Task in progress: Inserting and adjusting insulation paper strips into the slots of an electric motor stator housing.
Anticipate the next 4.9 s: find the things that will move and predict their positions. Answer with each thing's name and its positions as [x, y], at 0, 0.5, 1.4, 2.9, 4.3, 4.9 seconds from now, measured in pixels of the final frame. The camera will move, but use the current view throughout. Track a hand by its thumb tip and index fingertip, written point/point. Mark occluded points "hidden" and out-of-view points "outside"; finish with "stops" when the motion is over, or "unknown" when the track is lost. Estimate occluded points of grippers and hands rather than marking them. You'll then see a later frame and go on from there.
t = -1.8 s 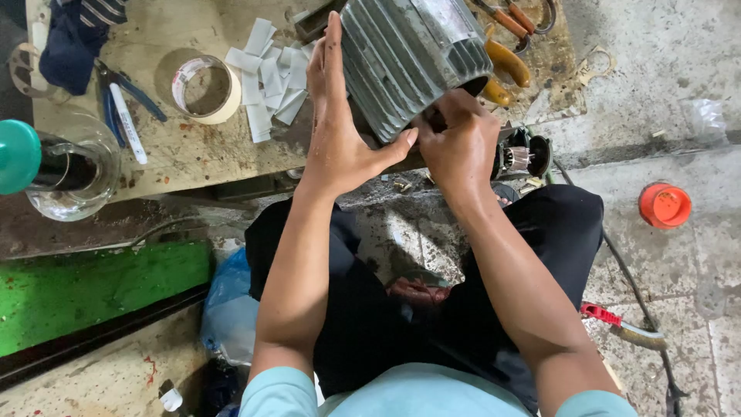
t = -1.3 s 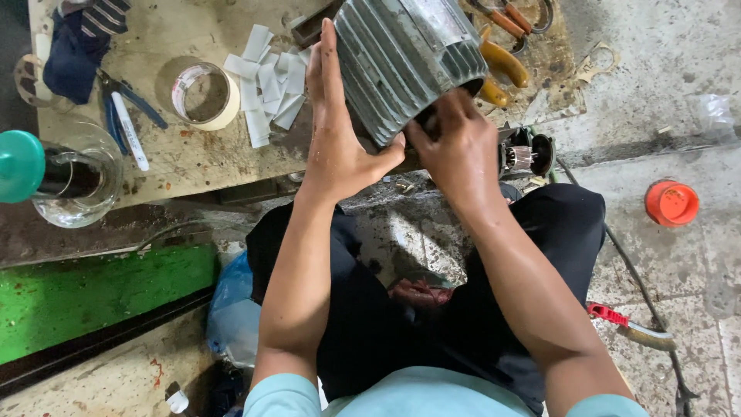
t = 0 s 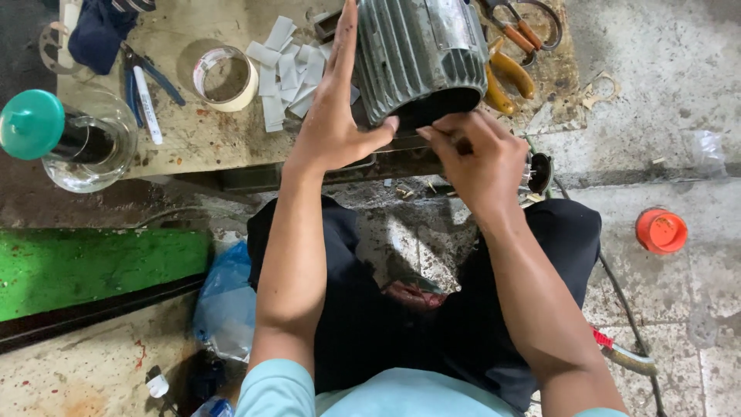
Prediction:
gray finned motor stator housing: [419, 56] [428, 57] [431, 50] [416, 77] stops
yellow-handled long-nose pliers: [504, 76] [504, 76] [504, 76] [507, 119] [508, 167] [493, 192]
left hand: [393, 117]/[354, 25] outside outside [323, 50]/[329, 38] [436, 174]/[443, 161] [438, 178]/[443, 168]
right hand: [430, 130]/[443, 127] [432, 95]/[445, 93] [434, 96]/[437, 87] [465, 172]/[483, 96] [461, 175]/[463, 188] [448, 175]/[454, 179]

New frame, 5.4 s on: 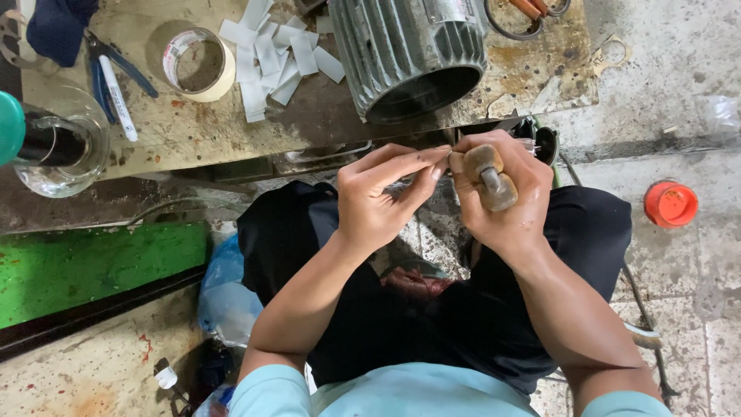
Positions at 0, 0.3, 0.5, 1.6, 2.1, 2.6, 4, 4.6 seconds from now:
yellow-handled long-nose pliers: [491, 180] [508, 167] [495, 179] [497, 173] [488, 155] [453, 168] [504, 158] [508, 151]
white insulation paper strip: [449, 159] [445, 159] [446, 153] [437, 154] [432, 154] [424, 144] [444, 152] [449, 139]
left hand: [439, 166]/[446, 155] [439, 158]/[437, 146] [440, 156]/[441, 147] [430, 152]/[434, 145] [423, 148]/[424, 139] [422, 149]/[418, 131] [434, 155]/[437, 142] [444, 156]/[443, 139]
right hand: [453, 151]/[456, 154] [451, 161]/[453, 166] [450, 158]/[459, 170] [440, 160]/[455, 173] [438, 179]/[445, 176] [441, 193]/[429, 182] [447, 156]/[449, 156] [458, 144]/[471, 171]

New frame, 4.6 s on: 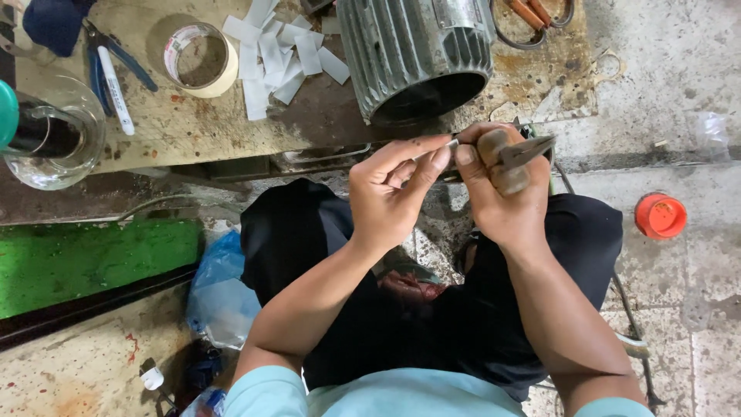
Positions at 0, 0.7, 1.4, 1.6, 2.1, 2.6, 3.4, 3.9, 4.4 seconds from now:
yellow-handled long-nose pliers: [511, 158] [489, 174] [464, 158] [443, 163] [444, 161] [518, 122] [529, 29] stops
white insulation paper strip: [452, 144] [447, 149] [414, 139] [417, 137] [414, 140] [414, 126] [440, 154] [442, 157] [458, 157]
left hand: [446, 161]/[446, 143] [435, 146]/[444, 140] [405, 139]/[406, 127] [412, 145]/[411, 127] [411, 147]/[407, 131] [407, 135]/[410, 111] [439, 150]/[449, 118] [442, 157]/[443, 143] [442, 166]/[452, 158]
right hand: [460, 149]/[472, 176] [449, 154]/[467, 174] [436, 177]/[428, 175] [421, 189]/[414, 178] [420, 161]/[432, 151] [487, 137]/[501, 128] [447, 151]/[446, 153] [451, 144]/[456, 142] [474, 145]/[463, 142]

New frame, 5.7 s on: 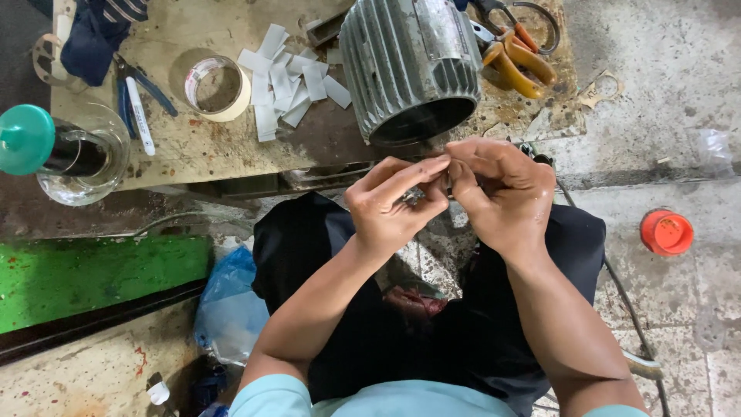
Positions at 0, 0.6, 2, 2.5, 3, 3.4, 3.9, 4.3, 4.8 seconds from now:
gray finned motor stator housing: [410, 68] [410, 68] [410, 68] [425, 57] [435, 59] [428, 54] [425, 54] [419, 53] [412, 49]
white insulation paper strip: [447, 171] hidden [422, 137] hidden hidden hidden hidden hidden hidden
left hand: [439, 177]/[442, 164] [436, 184]/[445, 178] [372, 124]/[366, 107] [444, 108]/[380, 8] [453, 108]/[391, 10] [449, 107]/[379, 9] [443, 111]/[380, 2] [431, 113]/outside [354, 62]/outside
right hand: [450, 162]/[453, 155] [462, 167]/[440, 166] [424, 147]/[430, 140] [435, 120]/[444, 115] [442, 118]/[448, 122] [423, 135]/[434, 125] [423, 132]/[430, 129] [443, 116]/[437, 112] [403, 112]/[421, 111]

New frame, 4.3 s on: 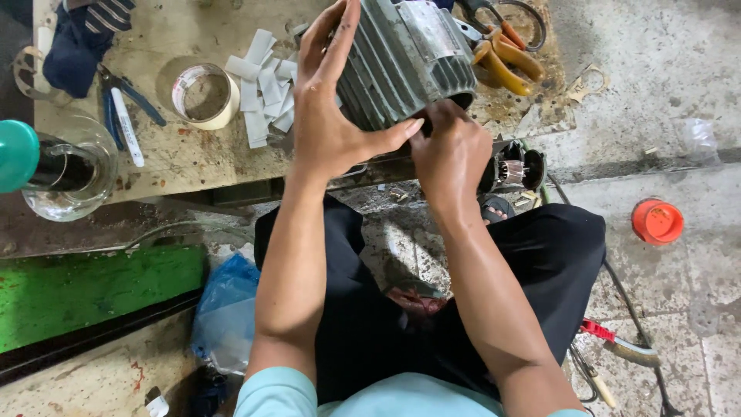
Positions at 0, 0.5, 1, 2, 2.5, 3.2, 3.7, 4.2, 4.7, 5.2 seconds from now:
gray finned motor stator housing: [403, 63] [396, 59] [388, 79] stops
yellow-handled long-nose pliers: [500, 58] [500, 58] [492, 50] [535, 184] [514, 179] [504, 184] [499, 192] [501, 186] [478, 194] [483, 195]
white insulation paper strip: hidden hidden hidden [284, 121] [446, 187] [439, 181] [438, 175] [437, 177] [432, 169] [426, 170]
left hand: [418, 120]/[359, 8] [338, 73]/[324, 6] [331, 99]/[316, 79] [263, 118]/[268, 106] [449, 189]/[448, 164] [432, 175]/[434, 168] [431, 174]/[440, 169] [427, 175]/[433, 166] [425, 167]/[428, 162] [443, 178]/[439, 164]
right hand: [431, 121]/[425, 118] [390, 120]/[409, 117] [482, 70]/[495, 31] [480, 192]/[508, 120] [454, 184]/[464, 171] [448, 186]/[449, 186] [446, 170]/[449, 175] [446, 185]/[454, 169] [434, 171]/[440, 169] [441, 167]/[447, 172]

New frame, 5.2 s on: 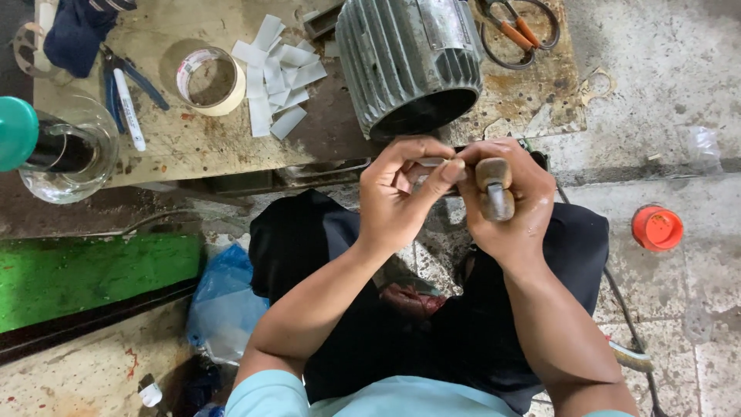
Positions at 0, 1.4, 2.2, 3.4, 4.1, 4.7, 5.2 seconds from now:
yellow-handled long-nose pliers: [494, 190] [450, 179] [515, 174] [498, 183] [476, 187] [472, 177] [451, 185]
white insulation paper strip: [438, 162] [418, 152] [453, 177] [458, 168] [446, 158] [427, 156] [417, 156]
left hand: [455, 171]/[451, 157] [415, 160]/[411, 140] [439, 177]/[446, 164] [451, 175]/[456, 163] [440, 163]/[447, 163] [421, 161]/[420, 144] [421, 161]/[416, 142]
right hand: [453, 160]/[459, 165] [427, 192]/[435, 161] [462, 172]/[460, 171] [461, 165]/[476, 182] [446, 173]/[450, 183] [448, 194]/[438, 180] [422, 198]/[428, 180]

